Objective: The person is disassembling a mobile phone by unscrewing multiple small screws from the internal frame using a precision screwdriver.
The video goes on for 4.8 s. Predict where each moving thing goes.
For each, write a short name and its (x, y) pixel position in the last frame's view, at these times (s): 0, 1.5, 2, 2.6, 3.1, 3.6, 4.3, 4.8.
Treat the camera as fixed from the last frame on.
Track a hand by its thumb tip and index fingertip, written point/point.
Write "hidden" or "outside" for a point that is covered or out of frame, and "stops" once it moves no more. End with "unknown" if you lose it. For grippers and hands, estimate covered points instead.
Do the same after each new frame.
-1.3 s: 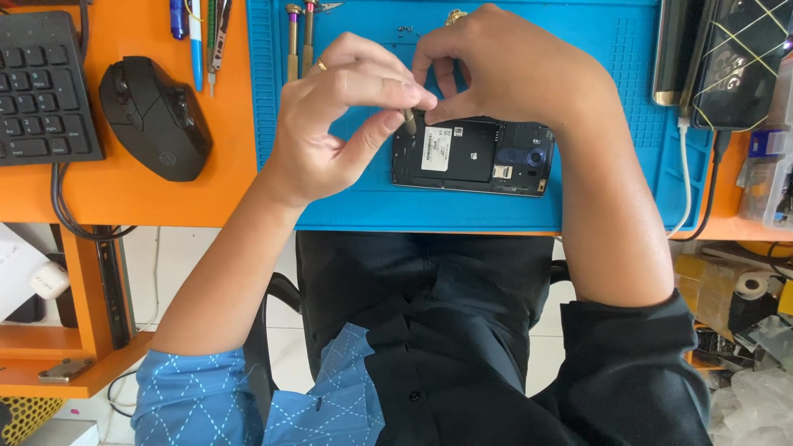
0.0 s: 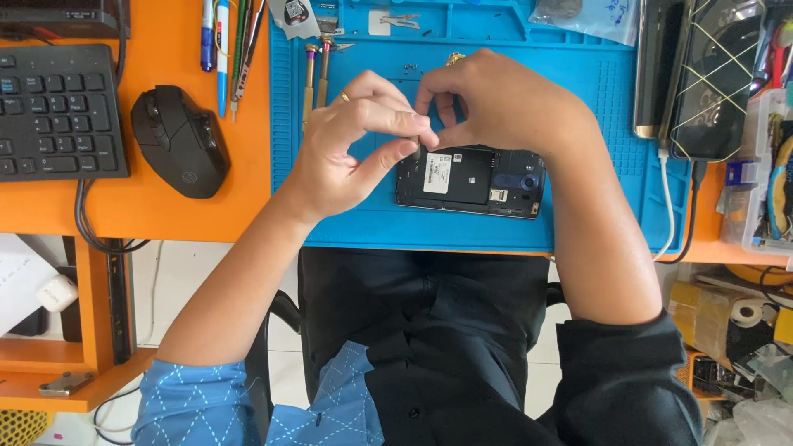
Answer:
gold precision screwdriver: (415, 145) (348, 66) (334, 60) (339, 66) (339, 66) (379, 146) (396, 167) (408, 183)
left hand: (421, 144)/(424, 127) (362, 67)/(343, 54) (344, 59)/(322, 34) (353, 66)/(322, 33) (354, 66)/(321, 33) (383, 145)/(370, 118) (421, 181)/(425, 171) (412, 186)/(425, 184)
right hand: (429, 147)/(429, 133) (450, 44)/(454, 39) (428, 68)/(432, 48) (401, 91)/(410, 82) (404, 88)/(409, 83) (423, 137)/(428, 107) (429, 140)/(434, 115) (421, 142)/(432, 118)

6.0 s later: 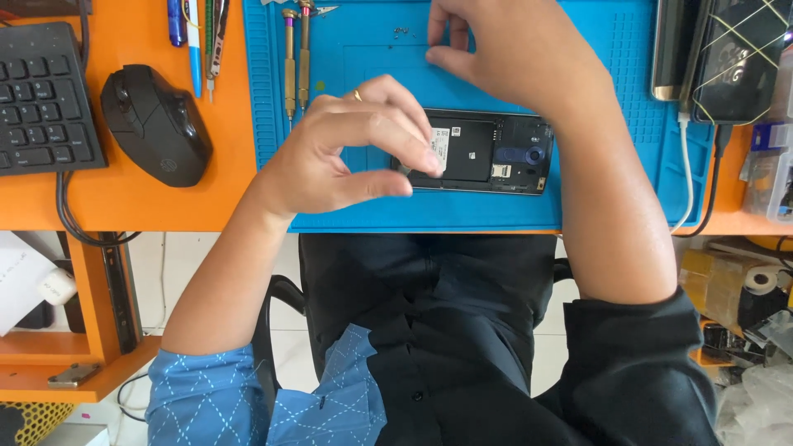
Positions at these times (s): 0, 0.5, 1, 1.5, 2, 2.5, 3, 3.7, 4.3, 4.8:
gold precision screwdriver: hidden (351, 69) (334, 40) (328, 38) (327, 40) (335, 60) (388, 94) (432, 93) (426, 72) (424, 75)
left hand: (414, 192)/(428, 172) (351, 68)/(324, 35) (328, 27)/(304, 22) (321, 26)/(281, 24) (319, 26)/(281, 19) (336, 54)/(292, 39) (402, 95)/(375, 76) (442, 94)/(434, 83) (433, 73)/(427, 57) (439, 79)/(435, 65)
right hand: (440, 57)/(445, 47) (443, 41)/(444, 20) (434, 32)/(437, 24) (404, 61)/(409, 40) (396, 58)/(409, 48) (420, 91)/(424, 55) (444, 113)/(441, 97) (445, 110)/(454, 96) (443, 113)/(446, 94) (448, 113)/(460, 95)

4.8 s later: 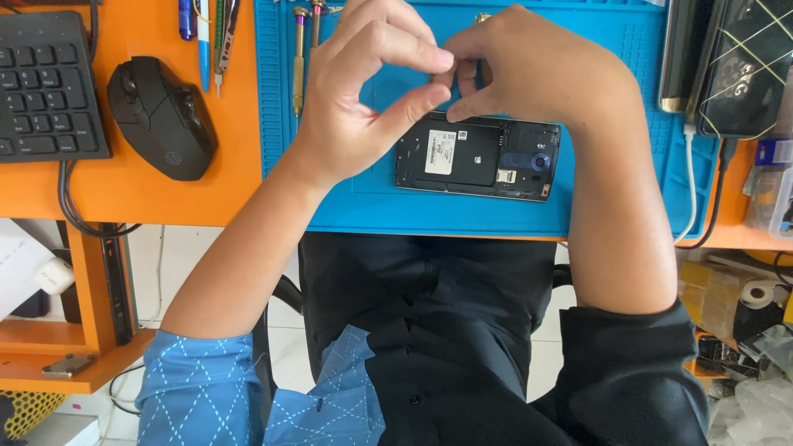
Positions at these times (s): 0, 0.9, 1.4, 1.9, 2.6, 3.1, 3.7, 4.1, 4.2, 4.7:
gold precision screwdriver: (432, 77) (382, 55) (386, 58) (378, 27) (326, 52) (324, 39) (322, 21) (320, 8) (325, 6) outside
black smartphone with back cover off: (477, 156) (477, 156) (477, 156) (475, 157) (488, 129) (454, 29) (446, 123) stops
left hand: (447, 82)/(444, 67) (385, 29)/(381, 3) (391, 33)/(387, 9) (382, 30)/outside outside/(392, 1) (408, 36)/(401, 54) (369, 11)/(398, 11) outside outside outside
right hand: (453, 116)/(465, 98) (440, 122)/(447, 116) (450, 113)/(448, 119) (422, 189)/(416, 96) (432, 100)/(431, 69) outside (458, 115)/(444, 90) (452, 99)/(460, 89) (452, 100)/(460, 88) (456, 46)/(459, 44)

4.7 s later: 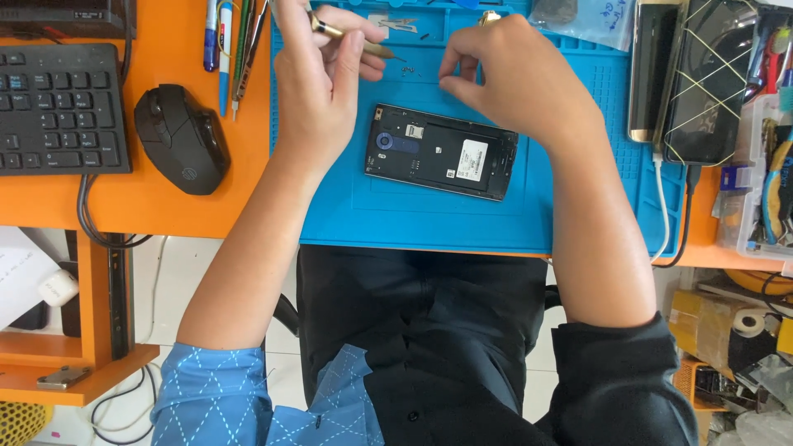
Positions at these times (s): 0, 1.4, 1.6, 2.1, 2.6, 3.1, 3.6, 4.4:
gold precision screwdriver: (353, 38) (364, 49) (364, 49) (357, 45) (353, 45) (350, 44) (355, 47) (363, 62)
left hand: (359, 30)/outside (370, 42)/(356, 0) (372, 41)/outside (363, 39)/(350, 12) (353, 37)/(342, 15) (354, 37)/(336, 7) (357, 40)/(344, 16) (375, 53)/(365, 37)
right hand: (449, 82)/(451, 80) (421, 84)/(432, 76) (418, 85)/(430, 77) (414, 84)/(432, 75) (413, 79)/(429, 74) (411, 77)/(430, 74) (412, 96)/(425, 75) (414, 111)/(417, 106)

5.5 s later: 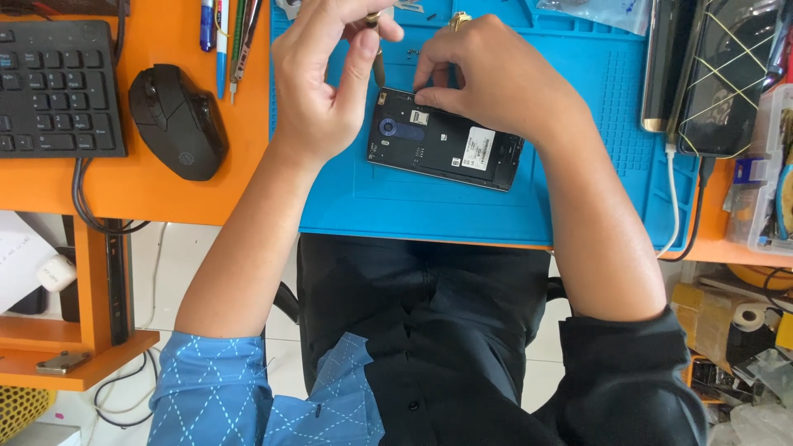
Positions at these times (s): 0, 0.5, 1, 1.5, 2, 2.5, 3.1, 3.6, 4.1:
gold precision screwdriver: (377, 52) (381, 47) (379, 59) (376, 59) (353, 23) (330, 6) (362, 12) (373, 24) (365, 14)
left hand: (371, 34)/(392, 8) (381, 41)/(407, 23) (374, 44)/(402, 27) (385, 35)/(408, 10) (368, 21)/outside (333, 1)/outside (370, 16)/(372, 8) (383, 25)/(384, 24) (375, 19)/(377, 9)
right hand: (417, 97)/(423, 92) (418, 99)/(423, 93) (418, 100)/(422, 94) (417, 100)/(421, 92) (434, 46)/(432, 50) outside (470, 2)/(467, 5) (462, 15)/(459, 15) (422, 54)/(430, 32)

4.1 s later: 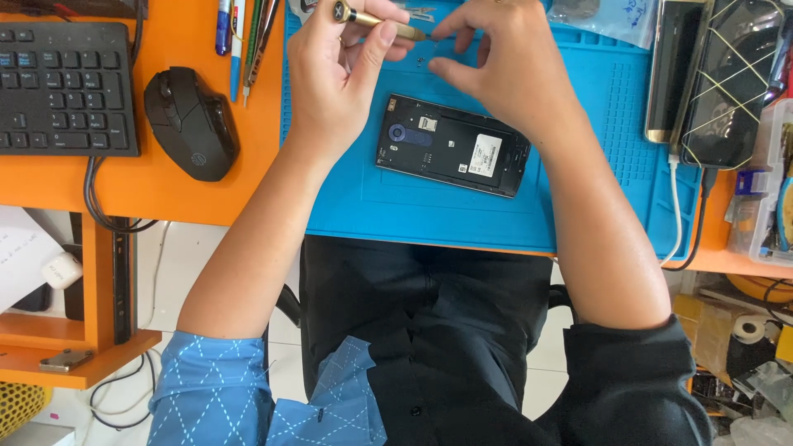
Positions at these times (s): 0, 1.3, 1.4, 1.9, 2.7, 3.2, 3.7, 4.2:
gold precision screwdriver: (382, 24) (373, 23) (372, 23) (378, 38) (405, 70) (413, 69) (412, 74) (410, 83)
left hand: (391, 28)/(393, 19) (383, 25)/(389, 17) (383, 25)/(388, 18) (385, 42)/(383, 28) (415, 79)/(413, 36) (421, 76)/(429, 52) (415, 70)/(430, 58) (417, 75)/(436, 58)
right hand: (433, 63)/(441, 42) (434, 50)/(449, 47) (434, 51)/(451, 47) (440, 53)/(455, 49) (449, 34)/(462, 37) (441, 48)/(456, 45) (447, 19)/(460, 34) (452, 18)/(458, 24)

